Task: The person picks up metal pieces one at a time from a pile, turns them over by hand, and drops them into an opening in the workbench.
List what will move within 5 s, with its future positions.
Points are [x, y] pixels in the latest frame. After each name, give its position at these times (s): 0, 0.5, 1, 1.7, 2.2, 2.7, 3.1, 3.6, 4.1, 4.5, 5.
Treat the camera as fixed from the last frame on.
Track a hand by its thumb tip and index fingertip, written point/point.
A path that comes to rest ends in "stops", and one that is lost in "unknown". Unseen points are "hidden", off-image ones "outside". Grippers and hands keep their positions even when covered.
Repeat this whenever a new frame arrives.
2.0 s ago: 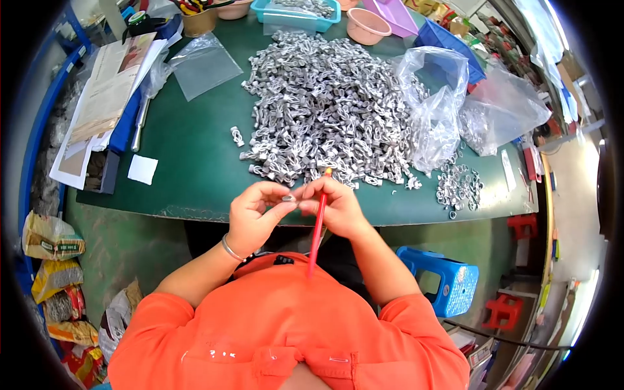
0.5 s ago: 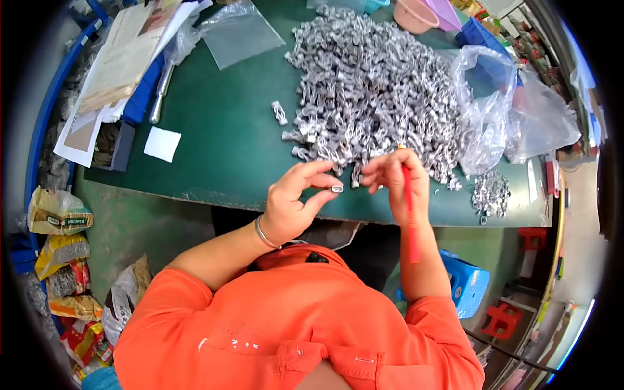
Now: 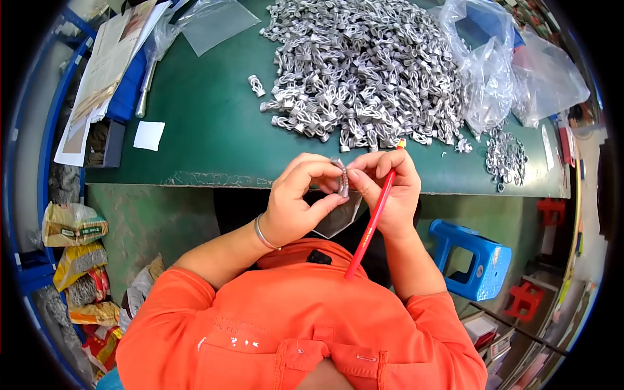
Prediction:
red pencil: [375, 212] [362, 214] [349, 205] [350, 206] [351, 210] [499, 51] [348, 167] [377, 185] [401, 197] [374, 238] [364, 227]
silver openwork metal piece: [341, 179] [338, 176] [330, 179] [335, 178] [329, 185] [474, 35] hidden hidden hidden hidden hidden
silver openwork metal piece: hidden hidden hidden hidden hidden hidden hidden hidden [402, 156] [347, 206] [322, 204]
left hand: [337, 199]/[336, 174] [332, 194]/[329, 180] [323, 184]/[319, 179] [324, 179]/[323, 173] [323, 176]/[323, 171] [317, 173]/[321, 170] [305, 143]/[293, 88] [340, 171]/[331, 113] [341, 182]/[335, 139] [340, 214]/[342, 193] [322, 209]/[326, 196]
right hand: [354, 172]/[378, 171] [341, 184]/[365, 183] [334, 178]/[351, 186] [334, 181]/[351, 185] [335, 179]/[349, 181] [496, 48]/[501, 51] [341, 146]/[347, 139] [368, 167]/[381, 167] [399, 160]/[412, 165] [359, 209]/[377, 205] [355, 199]/[374, 208]

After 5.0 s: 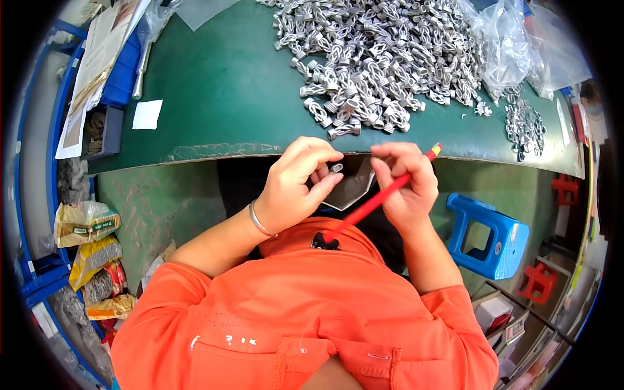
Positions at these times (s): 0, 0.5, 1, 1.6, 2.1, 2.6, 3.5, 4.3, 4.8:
red pencil: [384, 193] [372, 178] [396, 187] [412, 183] [403, 183] [404, 194] [496, 58] [422, 179] [411, 196]
silver openwork metal piece: [344, 131] [345, 147] [350, 150] [343, 140] [344, 145] [352, 146] [515, 40] hidden hidden
silver openwork metal piece: hidden hidden hidden hidden hidden hidden hidden [360, 139] [353, 160]
left hand: [336, 174]/[339, 159] [335, 154]/[336, 144] [337, 156]/[334, 151] [335, 151]/[330, 143] [335, 151]/[330, 137] [333, 152]/[332, 135] [321, 135]/[324, 129] [346, 145]/[346, 125] [337, 171]/[338, 151]
right hand: [372, 162]/[394, 171] [358, 152]/[378, 160] [381, 147]/[388, 137] [375, 144]/[363, 145] [379, 133]/[372, 121] [360, 164]/[386, 151] [493, 48]/[513, 40] [382, 142]/[398, 141] [368, 172]/[402, 165]

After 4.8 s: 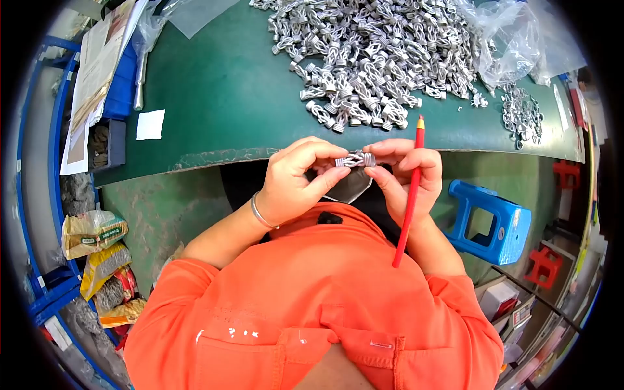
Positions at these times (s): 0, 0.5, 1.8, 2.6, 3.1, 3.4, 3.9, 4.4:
red pencil: [410, 192] [368, 146] [379, 155] [406, 180] [381, 137] [393, 171] [403, 179] [367, 127]
silver openwork metal piece: hidden hidden [358, 119] [357, 154] hidden hidden hidden hidden
silver openwork metal piece: hidden hidden hidden hidden [363, 114] [352, 133] [352, 158] hidden
left hand: [340, 170]/[340, 152] [328, 161]/[327, 146] [331, 165]/[335, 145] [342, 165]/[341, 154] [335, 162]/[338, 150] [329, 137]/[336, 127] [340, 170]/[339, 159] [324, 141]/[325, 128]
right hand: [369, 171]/[401, 164] [350, 119]/[362, 115] [369, 128]/[373, 123] [368, 160]/[395, 153] [367, 110]/[380, 107] [364, 139]/[382, 144] [362, 157]/[379, 155] [347, 100]/[362, 91]

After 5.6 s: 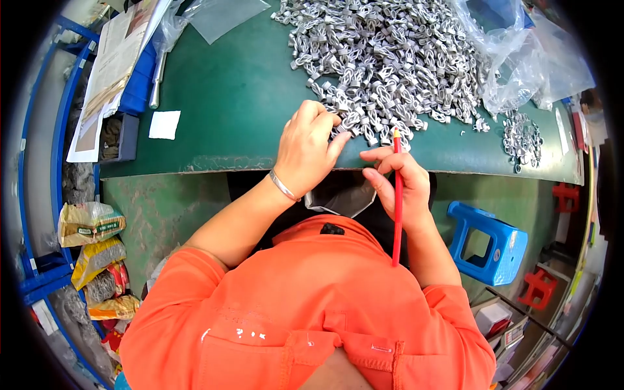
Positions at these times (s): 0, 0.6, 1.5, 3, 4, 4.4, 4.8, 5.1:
red pencil: [398, 198] [413, 191] [412, 184] [417, 189] [412, 198] [414, 172] [410, 170] [403, 190]
silver openwork metal piece: [337, 130] [369, 161] hidden hidden hidden hidden hidden hidden
silver openwork metal piece: hidden hidden hidden hidden [370, 167] [353, 179] hidden hidden
silver openwork metal piece: hidden hidden hidden hidden hidden [395, 140] [397, 141] [368, 160]
left hand: [340, 133]/[334, 118] [358, 173]/[357, 159] [349, 166]/[348, 143] [348, 187]/[353, 175] [358, 177]/[360, 158] [349, 185]/[355, 172] [352, 176]/[358, 154] [359, 158]/[363, 148]
right hand: [364, 174]/[378, 173] [379, 164]/[404, 158] [375, 158]/[395, 154] [403, 156]/[417, 162] [380, 174]/[403, 165] [409, 148]/[422, 152] [401, 148]/[417, 151] [381, 167]/[405, 165]

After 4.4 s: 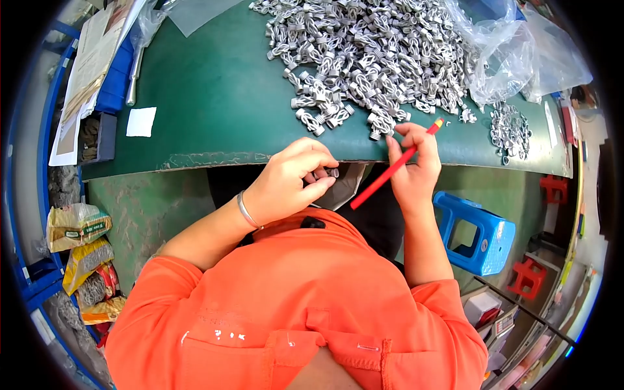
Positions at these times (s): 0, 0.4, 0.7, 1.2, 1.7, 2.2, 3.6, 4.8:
red pencil: [397, 164] [392, 162] [385, 184] [382, 190] [380, 156] [403, 178] [395, 187] [405, 177]
silver openwork metal piece: [376, 131] [378, 132] [347, 153] [349, 164] hidden hidden hidden hidden
silver openwork metal piece: hidden hidden [375, 128] [375, 128] [375, 128] [365, 141] hidden hidden
silver openwork metal piece: hidden hidden hidden hidden hidden hidden [363, 149] [322, 136]
left hand: [328, 179]/[334, 165] [331, 169]/[337, 146] [338, 151]/[342, 140] [335, 174]/[338, 154] [328, 179]/[330, 152] [345, 156]/[345, 142] [345, 142]/[351, 132] [347, 144]/[352, 126]
right hand: [391, 139]/[405, 143] [383, 139]/[400, 142] [362, 159]/[387, 158] [356, 168]/[381, 164] [370, 138]/[388, 138] [376, 156]/[397, 148] [373, 160]/[399, 163] [384, 146]/[404, 149]

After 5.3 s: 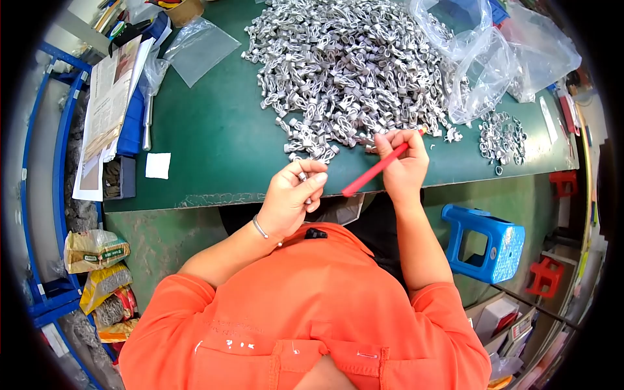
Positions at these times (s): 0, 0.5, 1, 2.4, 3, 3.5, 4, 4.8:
red pencil: [383, 164] [370, 207] [384, 181] [358, 157] [372, 199] [365, 176] [382, 201] [369, 172]
silver openwork metal piece: [375, 148] [349, 184] [313, 195] hidden hidden hidden hidden hidden
silver openwork metal piece: hidden hidden hidden [350, 135] [337, 162] [304, 169] hidden hidden
silver openwork metal piece: hidden hidden hidden hidden hidden [345, 146] [346, 166] [298, 177]
left hand: [321, 176]/[323, 168] [340, 192]/[338, 176] [315, 167]/[324, 171] [314, 177]/[321, 182] [319, 168]/[323, 156] [286, 161]/[298, 161] [324, 179]/[328, 167] [313, 174]/[314, 170]
right hand: [375, 135]/[390, 143] [355, 185]/[374, 183] [383, 157]/[392, 162] [348, 138]/[362, 137] [348, 170]/[369, 168] [357, 155]/[368, 157] [355, 172]/[370, 172] [360, 150]/[369, 152]

